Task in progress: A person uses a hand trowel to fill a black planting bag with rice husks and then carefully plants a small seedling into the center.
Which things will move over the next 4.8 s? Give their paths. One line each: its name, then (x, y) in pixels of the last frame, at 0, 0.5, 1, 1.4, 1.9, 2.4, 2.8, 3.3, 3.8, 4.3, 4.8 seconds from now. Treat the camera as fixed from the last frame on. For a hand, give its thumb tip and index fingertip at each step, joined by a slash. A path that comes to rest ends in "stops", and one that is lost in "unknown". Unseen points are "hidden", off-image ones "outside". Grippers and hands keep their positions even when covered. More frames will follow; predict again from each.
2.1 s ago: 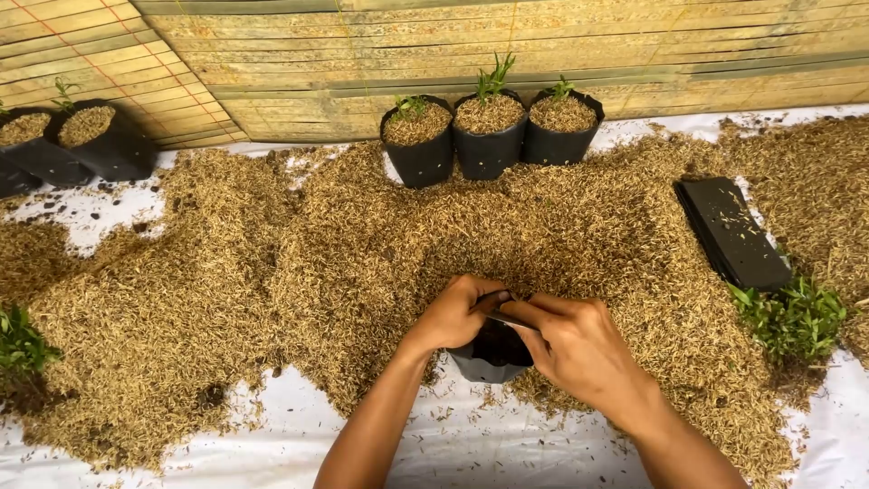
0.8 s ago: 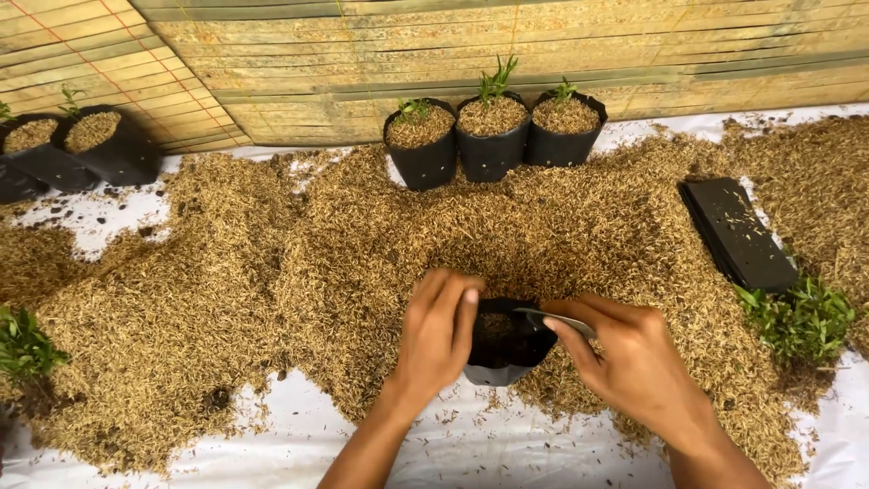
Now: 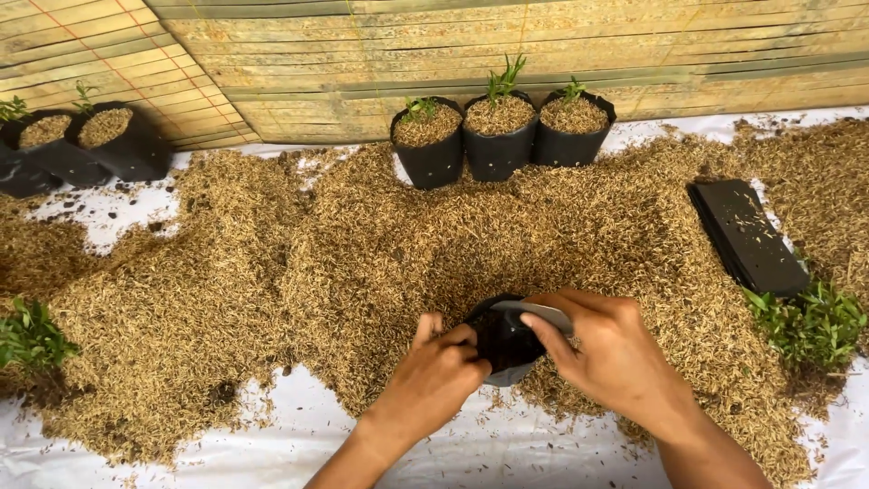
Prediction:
dark hand trowel: (516, 315) (491, 330) (491, 314) (515, 307) (493, 344) (504, 346) (525, 337) (497, 337) (477, 339) (485, 311) (499, 306)
open black planting bag: (504, 341) (498, 344) (494, 341) (498, 340) (501, 342) (495, 338) (499, 340) (490, 342) (487, 345) (492, 344) (495, 342)
left hand: (471, 380)/(479, 377) (468, 378)/(469, 374) (471, 379)/(472, 373) (507, 400)/(505, 379) (489, 377)/(475, 377) (474, 374)/(479, 370) (492, 385)/(495, 371) (434, 347)/(458, 304) (438, 346)/(459, 303) (443, 342)/(470, 306) (445, 342)/(473, 306)
right hand: (529, 316)/(528, 301) (493, 332)/(491, 319) (496, 313)/(493, 297) (525, 303)/(514, 286) (502, 349)/(496, 333) (513, 349)/(507, 332) (537, 339)/(534, 325) (513, 338)/(511, 323) (490, 340)/(490, 325) (498, 306)/(494, 295) (508, 304)/(505, 291)

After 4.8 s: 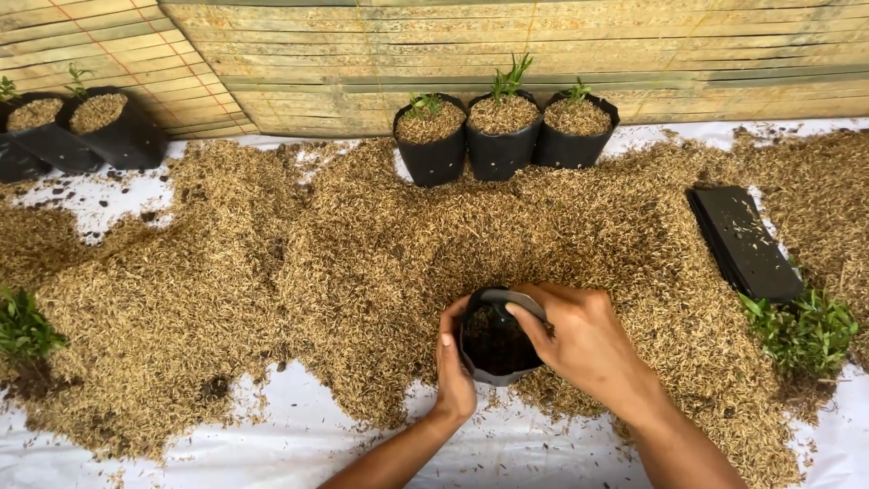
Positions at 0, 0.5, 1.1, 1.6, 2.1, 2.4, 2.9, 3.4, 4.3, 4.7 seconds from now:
dark hand trowel: (504, 306) (498, 331) (479, 316) (500, 302) (523, 307) (525, 314) (506, 318) (510, 332) (513, 306) (524, 311)
left hand: (447, 341)/(475, 305) (444, 336)/(476, 303) (440, 332)/(475, 300) (439, 296)/(506, 293) (454, 281)/(523, 296) (458, 268)/(533, 300) (407, 286)/(488, 272) (418, 338)/(457, 291) (444, 365)/(456, 311) (440, 357)/(456, 307)
right hand: (514, 303)/(510, 291) (510, 331)/(508, 314) (488, 317)/(484, 302) (510, 300)/(502, 280) (532, 306)/(535, 294) (532, 315)/(536, 294) (514, 321)/(519, 307) (516, 337)/(518, 314) (527, 308)/(524, 294) (536, 313)/(538, 292)

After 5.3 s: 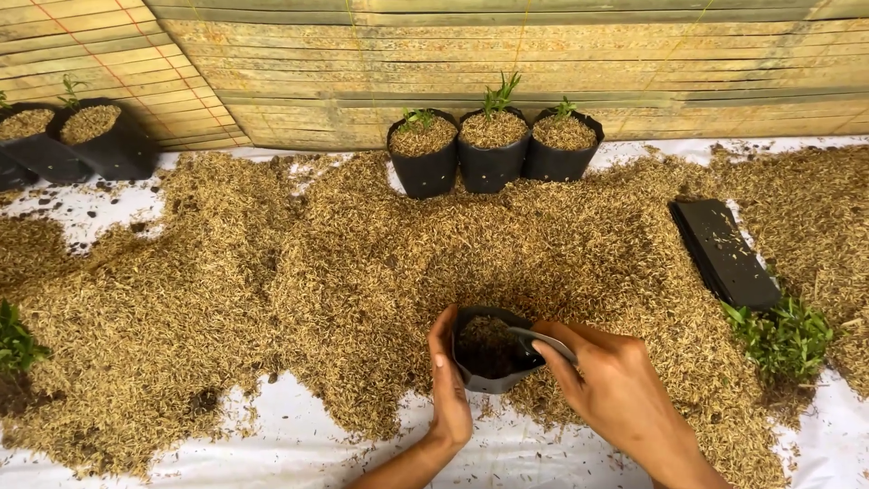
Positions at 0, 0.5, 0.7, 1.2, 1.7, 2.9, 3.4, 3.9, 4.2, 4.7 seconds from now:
dark hand trowel: (527, 341) (511, 349) (501, 349) (483, 340) (505, 327) (498, 327) (496, 328) (509, 318) (571, 234) (552, 260)
right hand: (538, 345)/(541, 324) (521, 353)/(522, 332) (513, 354)/(514, 339) (494, 342)/(491, 326) (514, 331)/(517, 310) (507, 330)/(510, 308) (507, 332)/(505, 306) (520, 317)/(519, 309) (596, 247)/(584, 244) (575, 260)/(560, 251)

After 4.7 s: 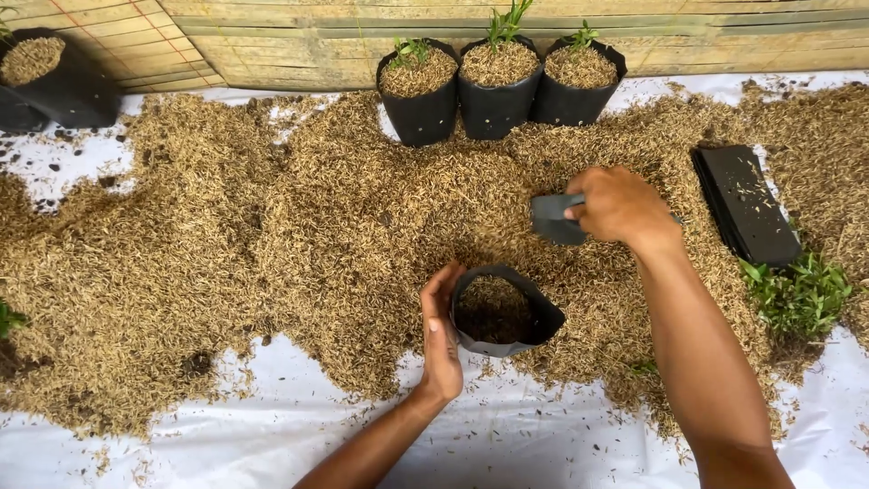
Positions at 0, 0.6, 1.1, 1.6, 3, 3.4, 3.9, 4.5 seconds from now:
dark hand trowel: (559, 217) (551, 218) (576, 260) (541, 229) (513, 295) (519, 281) (492, 293) (492, 280)
right hand: (585, 218)/(568, 208) (569, 218)/(554, 216) (596, 240)/(599, 248) (565, 232)/(559, 223) (508, 304)/(506, 296) (523, 275)/(519, 267) (505, 294)/(496, 278) (499, 273)/(492, 265)

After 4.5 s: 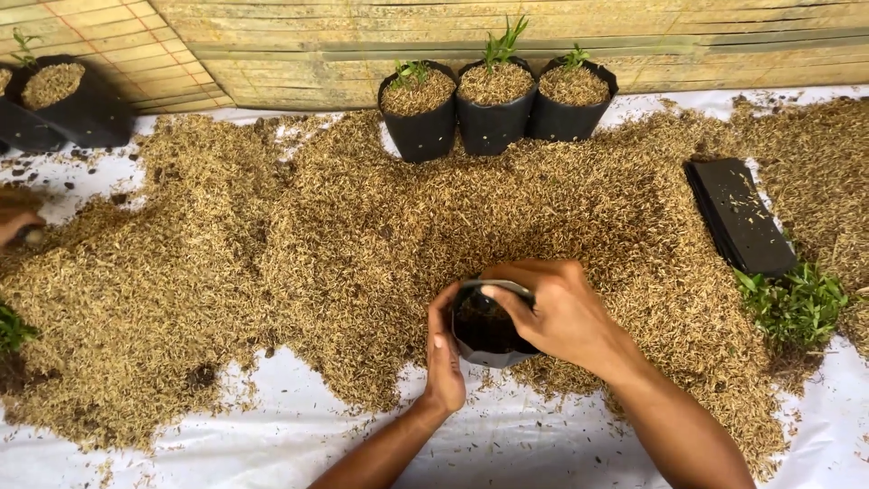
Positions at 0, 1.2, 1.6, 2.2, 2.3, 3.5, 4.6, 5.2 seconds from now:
dark hand trowel: (486, 291) (500, 277) (512, 293) (522, 288) (518, 285) (499, 339) (493, 302) (517, 313)
left hand: (441, 339)/(461, 290) (486, 296)/(501, 287) (487, 283)/(500, 294) (475, 296)/(472, 287) (498, 368)/(486, 343) (480, 371)/(484, 356) (479, 375)/(481, 354) (488, 378)/(491, 360)
right hand: (492, 284)/(486, 277) (506, 279)/(494, 268) (532, 295)/(514, 289) (552, 291)/(536, 283) (540, 282)/(528, 272) (525, 340)/(515, 328) (510, 298)/(503, 289) (538, 312)/(535, 303)

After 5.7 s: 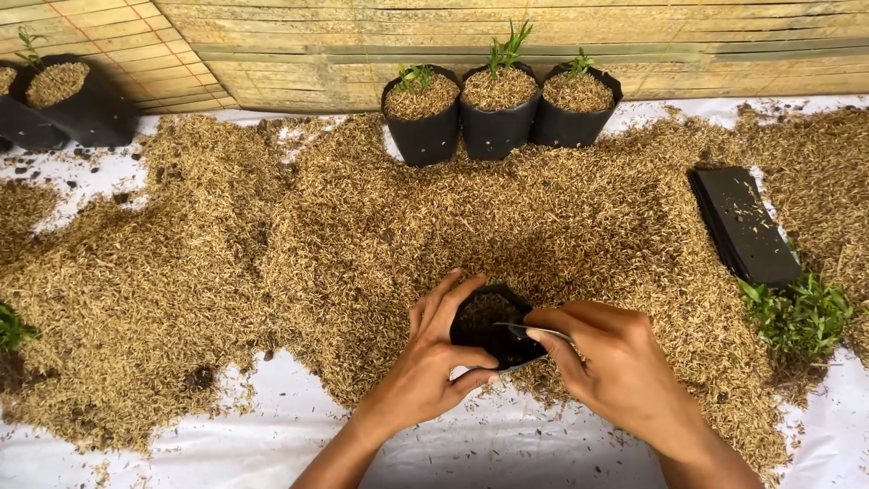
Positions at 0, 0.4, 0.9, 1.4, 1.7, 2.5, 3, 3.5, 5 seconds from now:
dark hand trowel: (520, 330) (527, 312) (500, 324) (564, 204) (531, 244) (548, 266) (588, 281) (483, 326) (518, 304)
left hand: (499, 381)/(500, 368) (493, 390)/(496, 372) (489, 379)/(490, 369) (452, 328)/(460, 326) (455, 327)/(458, 322) (451, 321)/(452, 319) (438, 306)/(463, 280) (438, 297)/(475, 286) (484, 348)/(472, 307)
right hand: (537, 331)/(532, 319) (551, 308)/(541, 296) (509, 331)/(506, 313) (599, 213)/(585, 213) (540, 245)/(555, 251) (568, 266)/(564, 275) (586, 288)/(577, 275) (488, 323)/(478, 320) (536, 301)/(535, 292)

